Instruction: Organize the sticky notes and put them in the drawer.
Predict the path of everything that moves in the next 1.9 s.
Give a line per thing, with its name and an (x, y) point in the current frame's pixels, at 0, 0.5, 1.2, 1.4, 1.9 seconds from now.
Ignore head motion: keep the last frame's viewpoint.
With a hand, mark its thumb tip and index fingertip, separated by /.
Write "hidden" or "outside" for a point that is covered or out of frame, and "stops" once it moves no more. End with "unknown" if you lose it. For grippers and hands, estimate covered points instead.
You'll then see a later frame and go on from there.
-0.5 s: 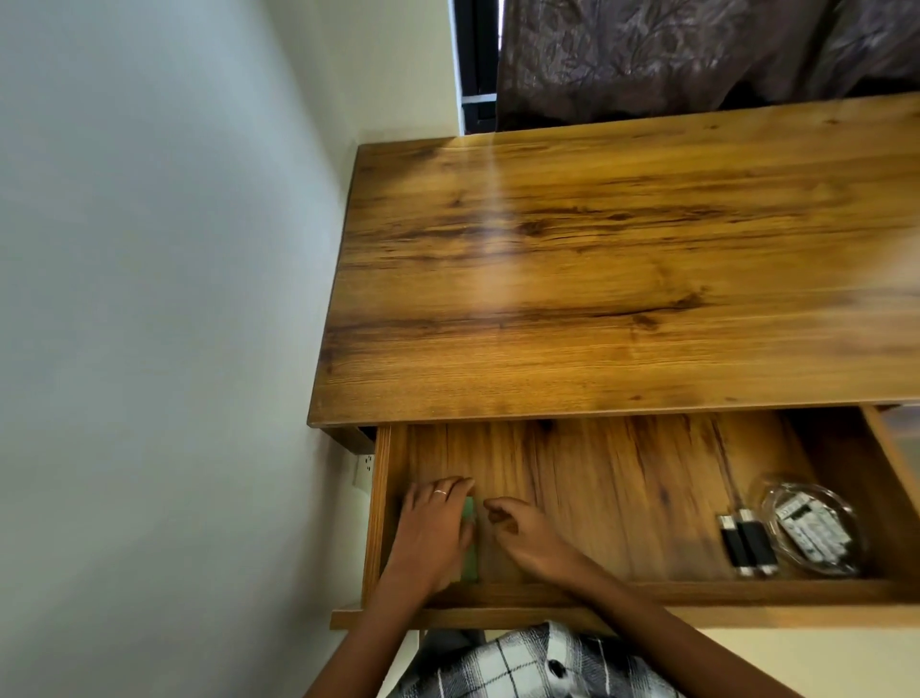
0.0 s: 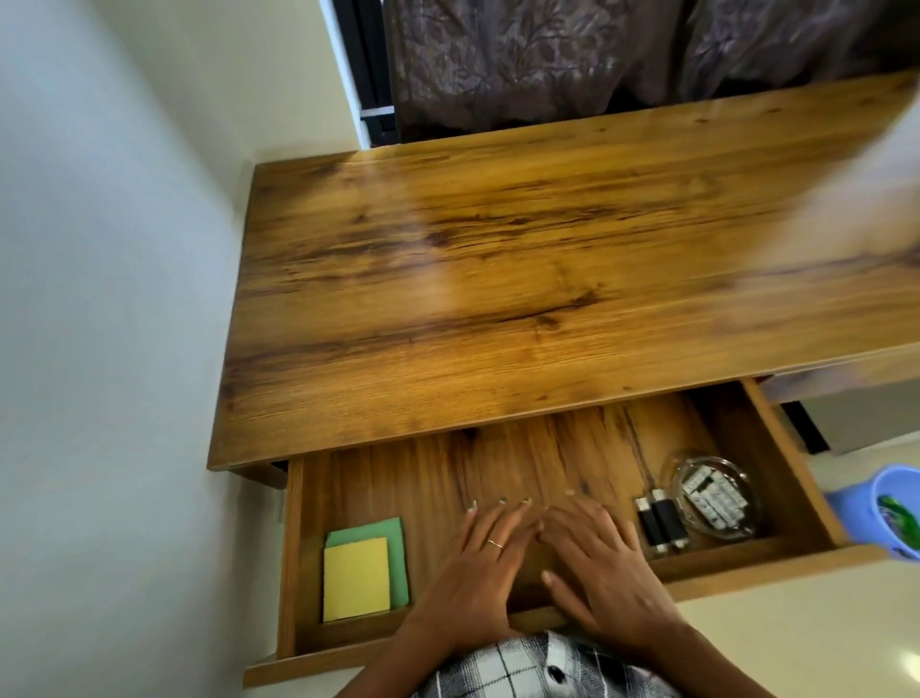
wooden desk drawer: (543, 525) (550, 504) (518, 431) (511, 428) (511, 428)
left hand: (568, 630)/(540, 514) (580, 588)/(512, 461) (519, 443)/(493, 350) (517, 437)/(494, 353) (526, 417)/(501, 347)
right hand: (542, 575)/(542, 539) (559, 581)/(554, 501) (524, 432)/(530, 380) (524, 422)/(529, 377) (515, 417)/(521, 382)

